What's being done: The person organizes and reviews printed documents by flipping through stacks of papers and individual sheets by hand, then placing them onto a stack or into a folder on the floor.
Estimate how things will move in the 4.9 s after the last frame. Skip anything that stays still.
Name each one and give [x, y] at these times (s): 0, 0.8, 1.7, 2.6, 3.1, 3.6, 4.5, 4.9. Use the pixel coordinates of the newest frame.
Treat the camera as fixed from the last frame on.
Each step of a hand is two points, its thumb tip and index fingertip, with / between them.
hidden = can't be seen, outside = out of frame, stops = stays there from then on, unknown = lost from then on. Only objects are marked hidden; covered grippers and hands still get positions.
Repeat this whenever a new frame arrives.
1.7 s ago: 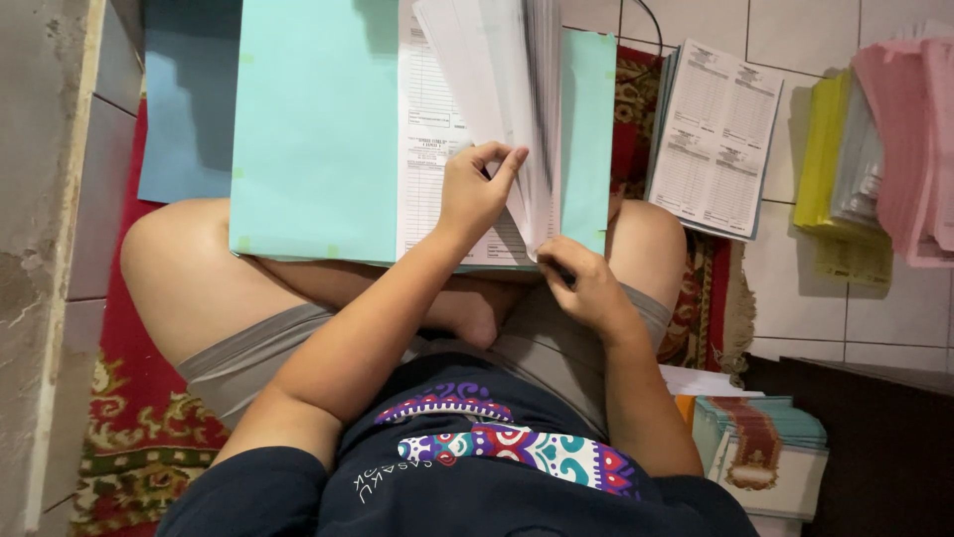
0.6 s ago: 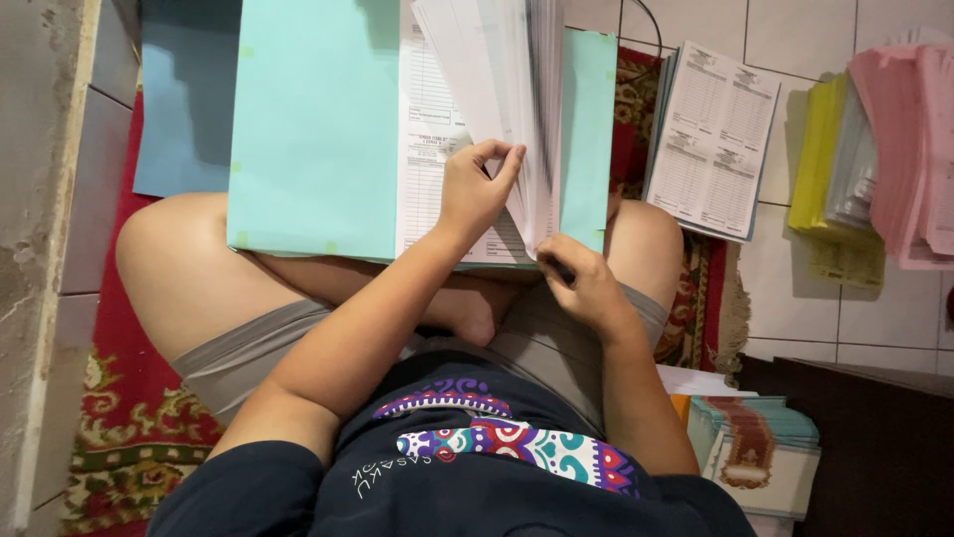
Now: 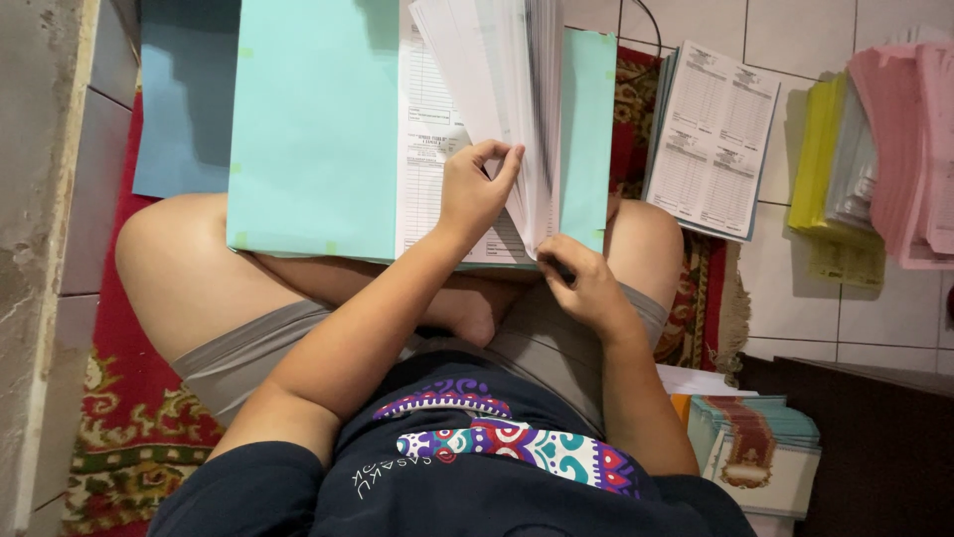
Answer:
left hand: [524, 149]/[522, 157] [521, 136]/[519, 145] [526, 134]/[520, 145] [511, 153]/[511, 118] [503, 133]/[523, 109] [524, 119]/[520, 128] [519, 117]/[516, 133] [507, 124]/[515, 102]

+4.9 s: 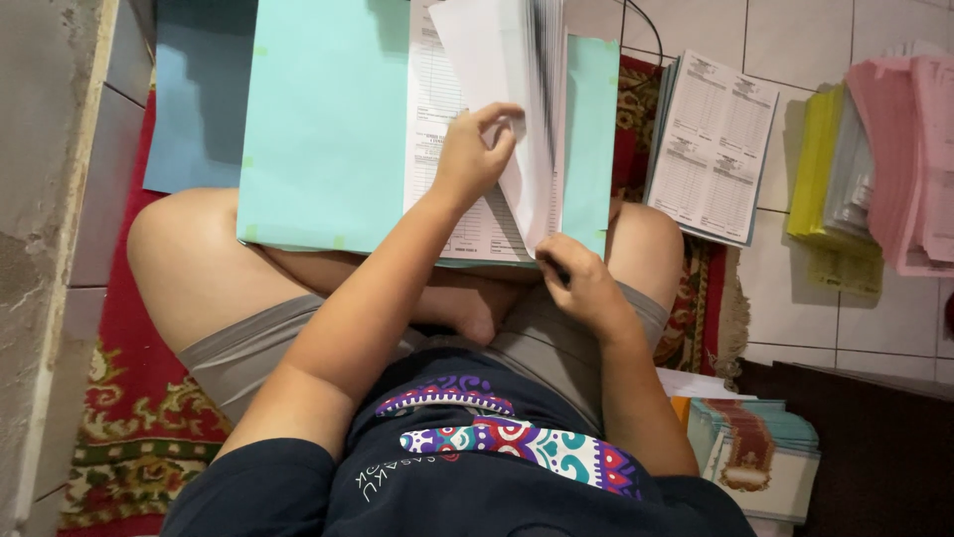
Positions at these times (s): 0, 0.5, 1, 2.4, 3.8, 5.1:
left hand: [511, 125]/[520, 104] [526, 115]/[518, 122] [525, 113]/[517, 121] [507, 122]/[524, 114] [524, 110]/[513, 129] [533, 116]/[517, 121]

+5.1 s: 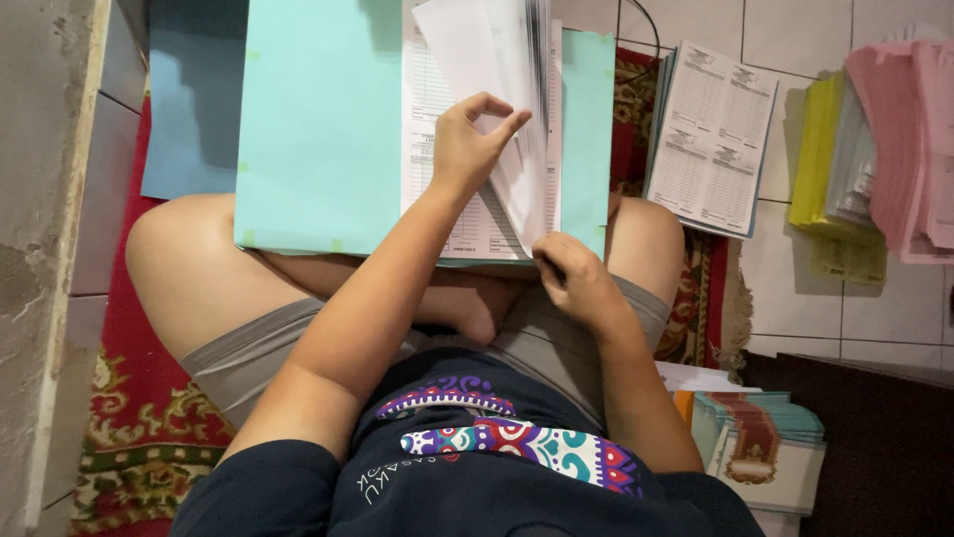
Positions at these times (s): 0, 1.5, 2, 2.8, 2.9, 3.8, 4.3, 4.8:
thick stack of printed forms: [510, 92] [508, 95] [517, 113] [520, 116] stops
left hand: [528, 112]/[513, 118] [519, 113]/[509, 118] [517, 106]/[514, 107] [532, 86]/[487, 91] [529, 86]/[487, 90] [529, 88]/[488, 92] [526, 90]/[485, 92] [523, 95]/[513, 59]

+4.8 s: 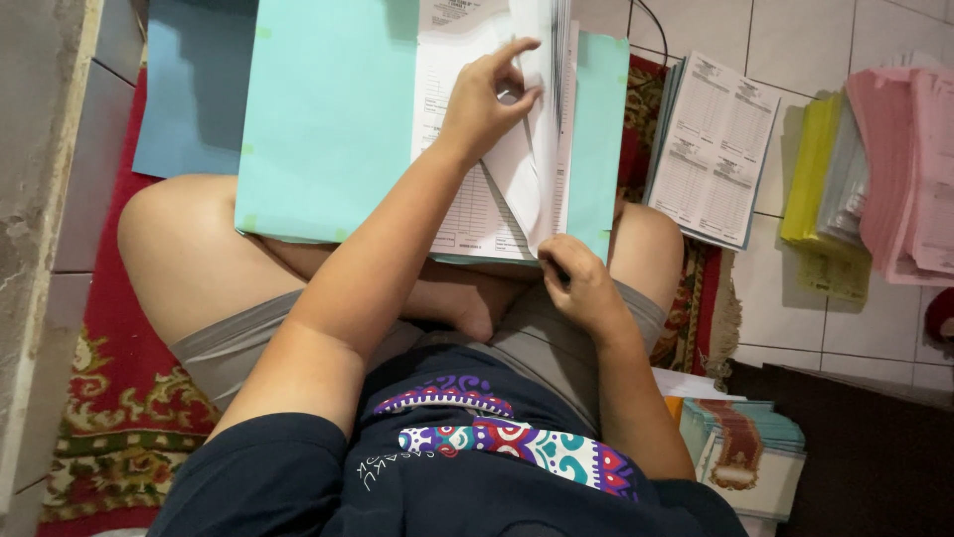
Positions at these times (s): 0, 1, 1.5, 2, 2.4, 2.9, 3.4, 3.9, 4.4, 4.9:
thick stack of printed forms: [540, 116] [500, 125] [582, 137] [690, 157] [778, 186] [707, 162] [729, 179] [736, 172] [730, 179] [725, 160]
left hand: [540, 93]/[534, 55] [440, 60]/[398, 17] [476, 171]/[467, 167] [613, 143]/[607, 121] [735, 145]/[730, 145] [620, 153]/[622, 157] [611, 126]/[614, 130] [593, 115]/[594, 120] [597, 116]/[598, 121] [607, 109]/[609, 117]
right hand: [544, 262]/[539, 259] [559, 161]/[562, 130] [570, 202]/[587, 175] [664, 265]/[686, 231] [755, 227]/[779, 216] [718, 225]/[724, 233] [646, 158]/[703, 138] [674, 161]/[703, 147] [653, 163]/[705, 143] [646, 182]/[645, 188]

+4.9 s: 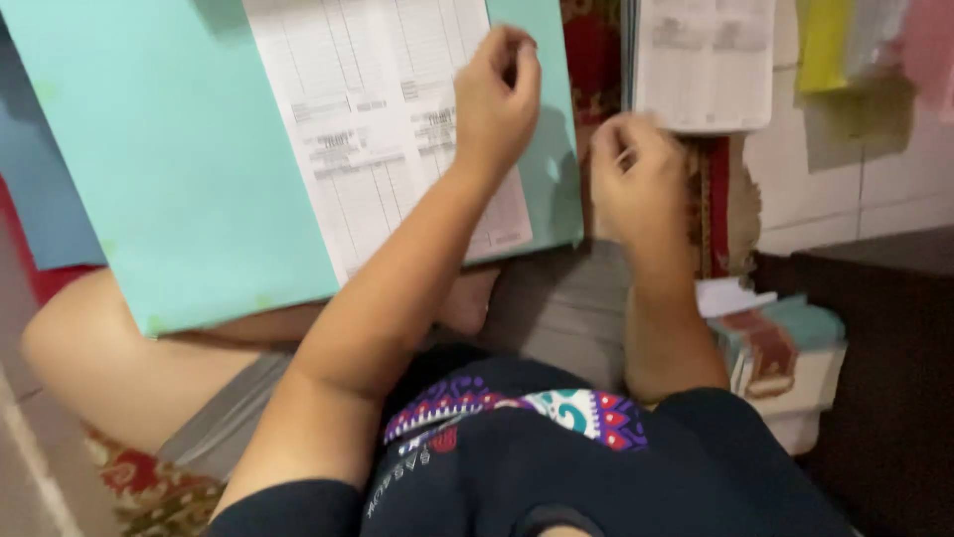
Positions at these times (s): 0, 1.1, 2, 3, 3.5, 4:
thin stack of printed forms: [395, 119] [376, 125] [400, 104] [390, 118] [432, 83] [408, 125]
left hand: [528, 45]/[534, 56] [444, 228]/[450, 222] [398, 220]/[409, 214] [249, 278]/[228, 250] [285, 259]/[279, 245] [296, 224]/[302, 217]
right hand: [606, 127]/[606, 136] [464, 245]/[472, 236] [490, 207]/[497, 172] [486, 226]/[495, 166] [469, 200]/[470, 159] [500, 188]/[502, 145]

